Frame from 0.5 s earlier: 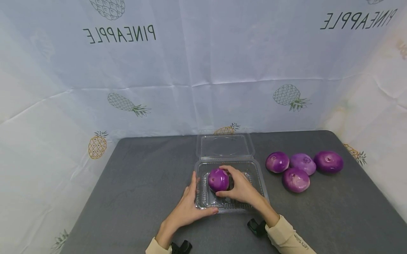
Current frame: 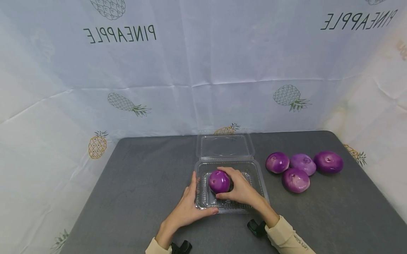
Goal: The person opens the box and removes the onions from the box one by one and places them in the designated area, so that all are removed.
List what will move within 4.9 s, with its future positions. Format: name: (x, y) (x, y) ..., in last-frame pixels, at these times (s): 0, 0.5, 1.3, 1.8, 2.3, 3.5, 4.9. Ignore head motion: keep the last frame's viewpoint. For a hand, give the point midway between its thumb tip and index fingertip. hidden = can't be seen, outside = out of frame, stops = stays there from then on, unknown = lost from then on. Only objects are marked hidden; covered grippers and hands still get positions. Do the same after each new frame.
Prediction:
purple onion: (219, 182) (220, 182) (219, 183) (221, 181) (234, 174) (274, 171) (324, 177)
right hand: (217, 185) (217, 184) (216, 185) (218, 183) (232, 177) (272, 172) (325, 177)

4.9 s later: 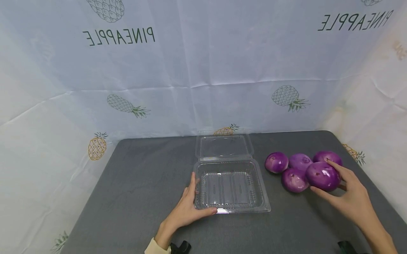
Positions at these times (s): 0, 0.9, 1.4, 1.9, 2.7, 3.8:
purple onion: (323, 176) (330, 179) (331, 180) (329, 182) stops
right hand: (323, 176) (332, 180) (334, 180) (332, 181) stops

